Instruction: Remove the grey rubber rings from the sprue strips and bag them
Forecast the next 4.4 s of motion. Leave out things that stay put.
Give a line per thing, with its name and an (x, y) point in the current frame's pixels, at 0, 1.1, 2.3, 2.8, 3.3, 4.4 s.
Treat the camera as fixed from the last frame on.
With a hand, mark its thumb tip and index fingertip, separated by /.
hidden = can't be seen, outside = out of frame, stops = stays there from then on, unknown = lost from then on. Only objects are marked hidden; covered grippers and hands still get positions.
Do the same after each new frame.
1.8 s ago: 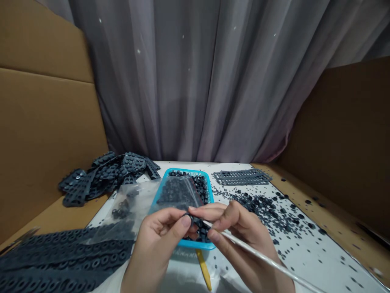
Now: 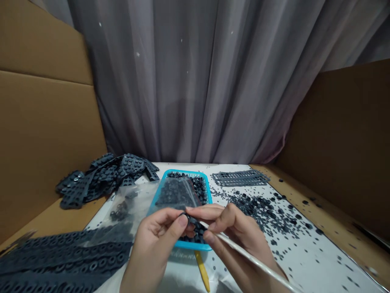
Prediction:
white-handled craft knife: (251, 260) (276, 257) (252, 261) (262, 252) (265, 253) (227, 219)
small grey rubber ring: (185, 213) (188, 215) (185, 214) (186, 214) (187, 214) (196, 223)
left hand: (187, 215)/(190, 219) (187, 216)/(189, 208) (188, 215)/(190, 221) (186, 214)/(190, 219) (187, 216)/(190, 216) (196, 222)/(197, 219)
right hand: (207, 233)/(213, 241) (213, 233)/(220, 234) (208, 232)/(212, 241) (212, 225)/(216, 232) (212, 225)/(217, 230) (227, 199)/(222, 202)

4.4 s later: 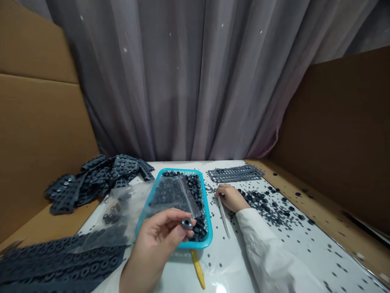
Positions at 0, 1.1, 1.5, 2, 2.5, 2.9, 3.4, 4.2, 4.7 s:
white-handled craft knife: (223, 215) (252, 259) (246, 246) (232, 255) (231, 255) (241, 246) (221, 259) (223, 257) (227, 251)
small grey rubber ring: (187, 224) (177, 215) (177, 220) (174, 220) (174, 220) (174, 219) (172, 221) stops
left hand: (186, 222)/(188, 219) (178, 211)/(182, 217) (179, 215)/(181, 217) (178, 220)/(179, 227) (178, 218)/(179, 226) (177, 216)/(179, 222) (174, 219)/(174, 233) (170, 221)/(172, 237) (170, 221)/(174, 240)
right hand: (223, 196)/(218, 199) (230, 248)/(193, 227) (198, 233)/(192, 221) (188, 235)/(183, 238) (188, 232)/(185, 235) (190, 228)/(190, 229) (185, 236)/(182, 237) (183, 235)/(183, 236) (186, 233)/(186, 233)

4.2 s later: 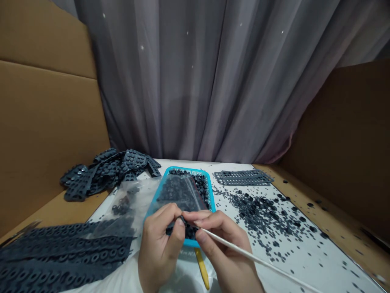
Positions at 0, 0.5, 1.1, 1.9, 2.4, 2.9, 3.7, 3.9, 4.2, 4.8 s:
white-handled craft knife: (251, 257) (256, 251) (251, 258) (245, 260) (242, 204) (233, 227) stops
small grey rubber ring: (181, 219) (183, 220) (182, 219) (183, 219) (182, 199) (192, 208) hidden hidden hidden hidden
left hand: (182, 217)/(183, 233) (183, 217)/(185, 236) (183, 219)/(183, 238) (184, 219)/(185, 237) (181, 200)/(185, 203) (191, 208)/(192, 211) (188, 208)/(191, 205) (190, 212)/(194, 212) (192, 220)/(195, 226) (199, 226)/(189, 216)
right hand: (197, 232)/(198, 233) (201, 231)/(201, 230) (201, 236)/(201, 233) (197, 235)/(198, 234) (225, 189)/(222, 192) (224, 190)/(218, 187) (204, 191)/(203, 193) (201, 191)/(199, 193) (202, 192)/(200, 194) (188, 210)/(186, 211)

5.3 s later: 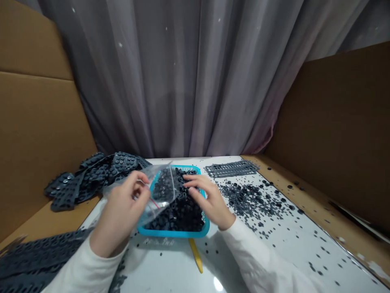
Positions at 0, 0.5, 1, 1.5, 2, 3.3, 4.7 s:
clear zip bag: (141, 194) (128, 196) (139, 205) (144, 206) (143, 204) (145, 209) (101, 171)
small grey rubber ring: hidden hidden (181, 199) (177, 205) (189, 200) (175, 206) hidden
left hand: (147, 188)/(148, 184) (135, 202)/(131, 192) (167, 208)/(162, 203) (170, 211)/(170, 211) (164, 206)/(163, 201) (167, 207)/(168, 216) (42, 101)/(43, 117)
right hand: (191, 190)/(184, 187) (198, 199)/(198, 198) (185, 195)/(183, 196) (179, 203)/(178, 202) (187, 199)/(186, 201) (175, 208)/(174, 207) (117, 109)/(121, 110)

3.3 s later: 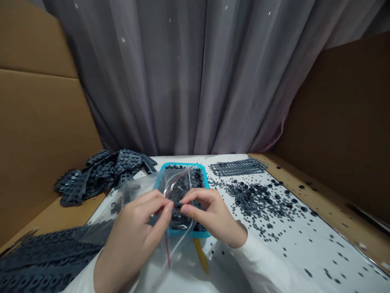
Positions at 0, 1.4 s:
clear zip bag: (149, 208) (94, 166)
left hand: (172, 206)/(173, 216) (46, 98)/(48, 115)
right hand: (180, 208)/(179, 206) (119, 105)/(123, 106)

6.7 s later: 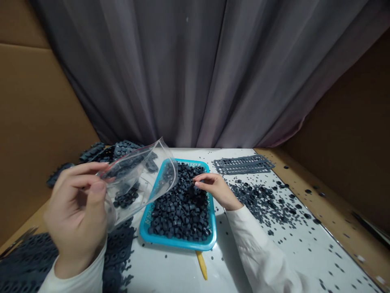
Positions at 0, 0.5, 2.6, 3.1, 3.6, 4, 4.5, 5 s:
clear zip bag: (132, 186) (132, 185) hidden hidden (146, 193) (155, 200) (156, 204) (154, 203)
handful of grey rubber rings: (196, 186) (197, 180) (195, 200) (197, 193) (208, 190) (213, 189) (210, 193) (204, 196)
right hand: (195, 184)/(195, 182) (197, 176)/(197, 174) (190, 188)/(196, 194) (197, 179)/(182, 177) (206, 174)/(191, 171) (211, 173)/(195, 169) (210, 175)/(191, 173) (204, 178)/(185, 178)

